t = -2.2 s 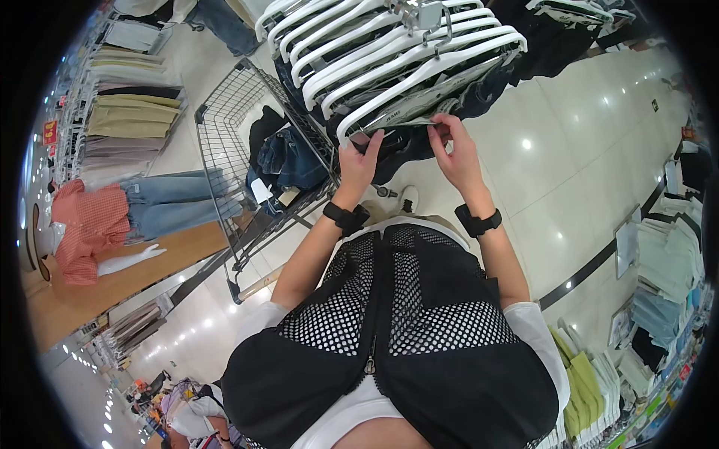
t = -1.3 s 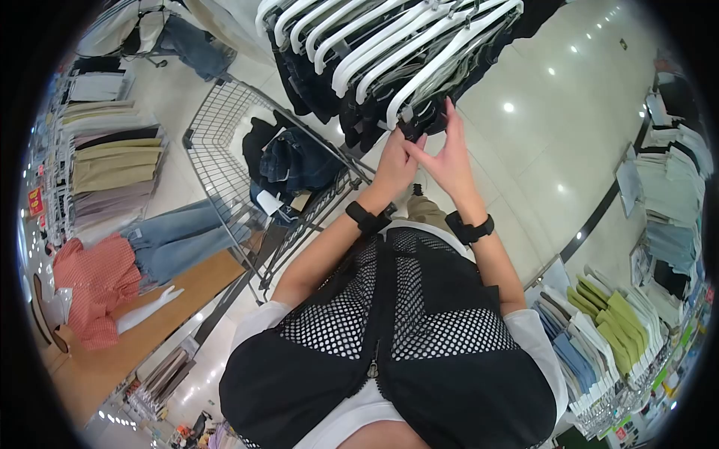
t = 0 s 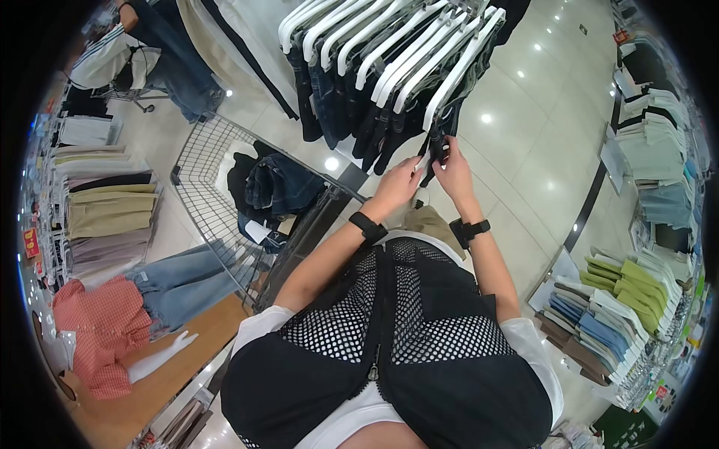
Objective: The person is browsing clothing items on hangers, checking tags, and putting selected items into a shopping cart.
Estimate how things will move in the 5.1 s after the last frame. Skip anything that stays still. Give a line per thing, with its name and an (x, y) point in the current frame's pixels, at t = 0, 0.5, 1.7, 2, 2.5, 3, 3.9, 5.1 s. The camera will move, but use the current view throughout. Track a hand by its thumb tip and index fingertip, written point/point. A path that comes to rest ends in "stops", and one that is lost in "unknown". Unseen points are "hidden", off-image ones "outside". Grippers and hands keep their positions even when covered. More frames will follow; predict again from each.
left hand: (423, 171)/(419, 157) (421, 169)/(418, 156) (438, 153)/(424, 143) (430, 152)/(414, 141) (430, 189)/(420, 155) (426, 156)/(419, 134) (402, 129)/(389, 136) (405, 126)/(397, 129)
right hand: (437, 162)/(444, 138) (437, 161)/(445, 144) (429, 161)/(434, 141) (424, 162)/(431, 145) (425, 156)/(432, 142) (412, 143)/(430, 133) (428, 148)/(440, 141) (412, 147)/(427, 144)

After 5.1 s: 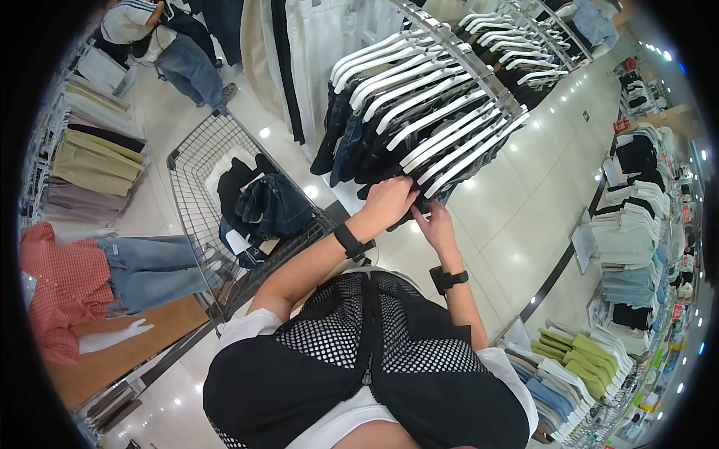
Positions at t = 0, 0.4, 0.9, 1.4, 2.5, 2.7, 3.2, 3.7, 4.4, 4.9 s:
black shorts on a white hanger: (461, 176) (459, 174) (459, 174) (457, 179) (451, 194) (453, 195) (452, 204) (444, 208) (460, 179) (455, 183)
black shorts on a white hanger: (442, 166) (439, 164) (437, 163) (433, 165) (429, 162) (428, 160) (427, 165) (438, 175) stops
left hand: (415, 192)/(406, 192) (413, 196)/(405, 188) (409, 191)/(404, 184) (409, 198)/(403, 188) (400, 189)/(394, 179) (395, 183)/(389, 175) (397, 195)/(378, 193) (411, 223)/(412, 210) (405, 199)/(407, 211) (405, 213)/(412, 210)
right hand: (412, 209)/(425, 209) (413, 211)/(420, 208) (412, 211)/(422, 207) (416, 212)/(422, 203) (426, 207)/(431, 203) (436, 213)/(440, 211) (443, 222)/(441, 217) (437, 223)/(434, 217) (426, 227)/(444, 218) (404, 233)/(415, 207)

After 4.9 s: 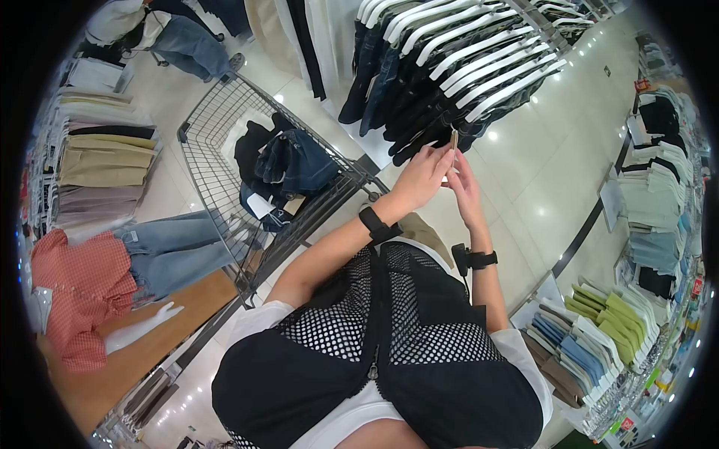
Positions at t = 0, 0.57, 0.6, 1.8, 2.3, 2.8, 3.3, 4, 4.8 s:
metal shopping cart with clothes: (267, 172) (267, 172) (267, 172) (275, 181) (273, 181) (271, 169) (268, 159) (265, 160) (260, 154)
blue denim shorts with brown tag on a white hanger: (397, 70) (397, 70) (397, 70) (397, 70) (397, 70) (397, 70) (397, 70) (397, 70) (413, 69)
left hand: (444, 150)/(449, 148) (405, 209)/(405, 192) (404, 207)/(404, 190) (390, 213)/(377, 205) (390, 205)/(370, 205) (372, 197)/(360, 191) (367, 186)/(355, 181) (360, 176)/(349, 172) (389, 139)/(387, 116)
right hand: (442, 173)/(451, 146) (445, 169)/(445, 151) (445, 169)/(445, 151) (451, 169)/(443, 153) (445, 173)/(439, 158) (440, 169)/(436, 158) (433, 166)/(440, 158) (443, 177)/(443, 208) (396, 124)/(414, 115)

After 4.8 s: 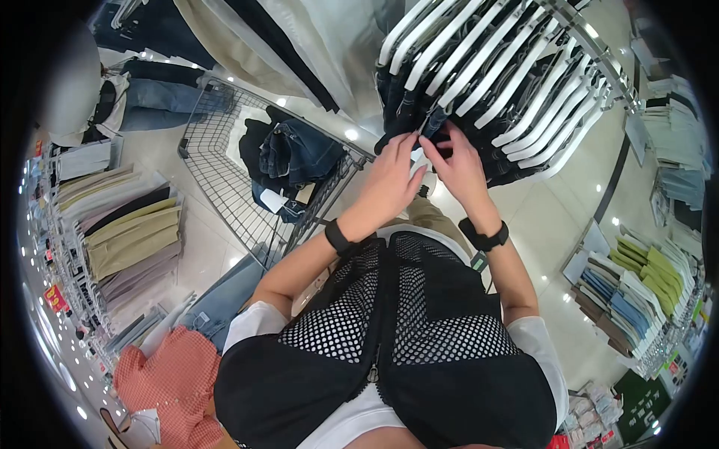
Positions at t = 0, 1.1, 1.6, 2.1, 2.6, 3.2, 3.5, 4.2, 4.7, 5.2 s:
blue denim shorts with brown tag on a white hanger: (448, 103) (480, 132) (489, 140) (495, 139) (492, 133) (496, 132) stops
left hand: (423, 168)/(413, 136) (458, 156)/(453, 130) (446, 135)/(436, 139) (470, 176)/(462, 150) (463, 163)/(447, 148) (471, 182)/(460, 135) (470, 192)/(461, 134) (442, 149)/(439, 144) (456, 168)/(454, 141) (469, 201)/(454, 132)
right hand: (426, 142)/(445, 120) (480, 144)/(478, 135) (484, 150)/(484, 135) (481, 149)/(478, 135) (476, 161)/(469, 157) (477, 189)/(468, 156) (479, 185)/(474, 150) (472, 182)/(466, 174) (471, 165)/(460, 159) (467, 158)/(453, 149)

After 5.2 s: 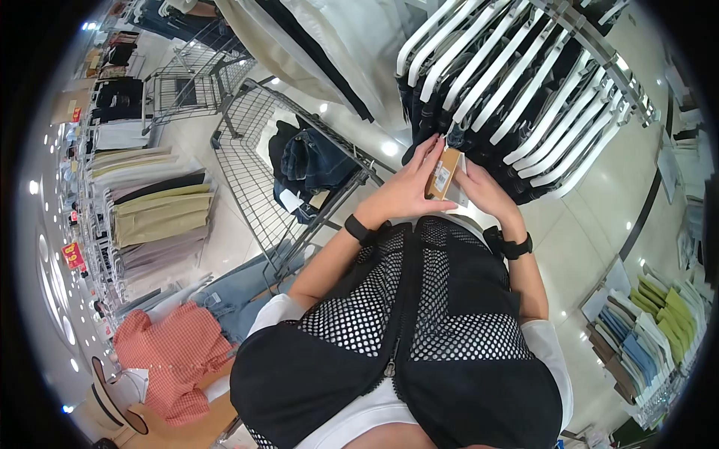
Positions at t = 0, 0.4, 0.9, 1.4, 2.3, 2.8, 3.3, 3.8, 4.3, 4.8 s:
blue denim shorts with brown tag on a white hanger: (464, 126) (462, 127) (461, 126) (462, 122) (468, 122) (469, 118) (471, 122) (464, 126) (464, 135) (478, 132)
left hand: (453, 212)/(441, 138) (421, 203)/(419, 173) (425, 198)/(415, 177) (444, 205)/(421, 145) (432, 183)/(420, 145) (429, 182)/(421, 148) (415, 164)/(421, 144) (425, 174)/(425, 145) (415, 155)/(418, 138) (429, 177)/(428, 168)
right hand: (454, 165)/(445, 156) (453, 164)/(442, 149) (450, 169)/(443, 160) (450, 169)/(446, 167) (446, 166)/(444, 160) (445, 163)/(439, 165) (439, 158)/(438, 161) (419, 160)/(431, 139) (451, 149)/(470, 141) (455, 158)/(465, 156)

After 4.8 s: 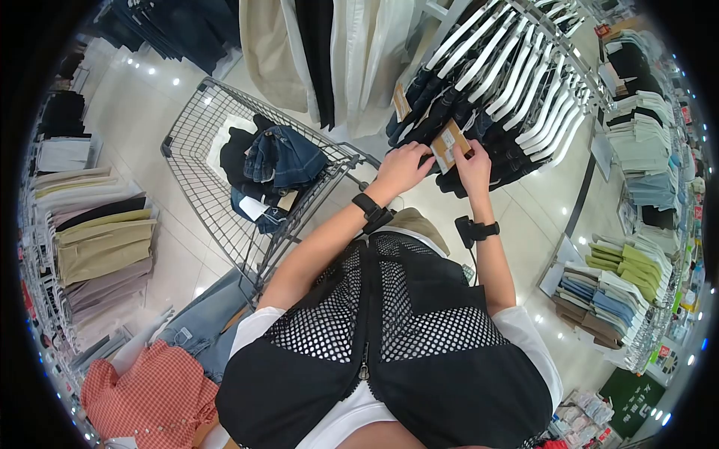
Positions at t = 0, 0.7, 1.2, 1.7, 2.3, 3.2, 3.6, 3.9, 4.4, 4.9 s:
dark denim shorts on a white hanger: (452, 97) (452, 97) (452, 97) (452, 97) (452, 97) (452, 97) (452, 97) (452, 97) (450, 88) (457, 78)
left hand: (435, 163)/(429, 156) (426, 195)/(427, 178) (440, 201)/(440, 188) (421, 196)/(428, 181) (417, 206)/(428, 184) (429, 136)/(428, 129) (428, 141)/(427, 137) (442, 149)/(438, 142) (460, 134)/(458, 103) (441, 96)/(429, 100)
right hand: (455, 146)/(460, 145) (455, 151)/(457, 144) (452, 152)/(453, 164) (458, 149)/(459, 166) (460, 144)/(470, 166) (445, 127)/(454, 107) (457, 129)/(461, 111) (463, 130)/(463, 116) (480, 132)/(474, 121) (476, 133)/(474, 124)

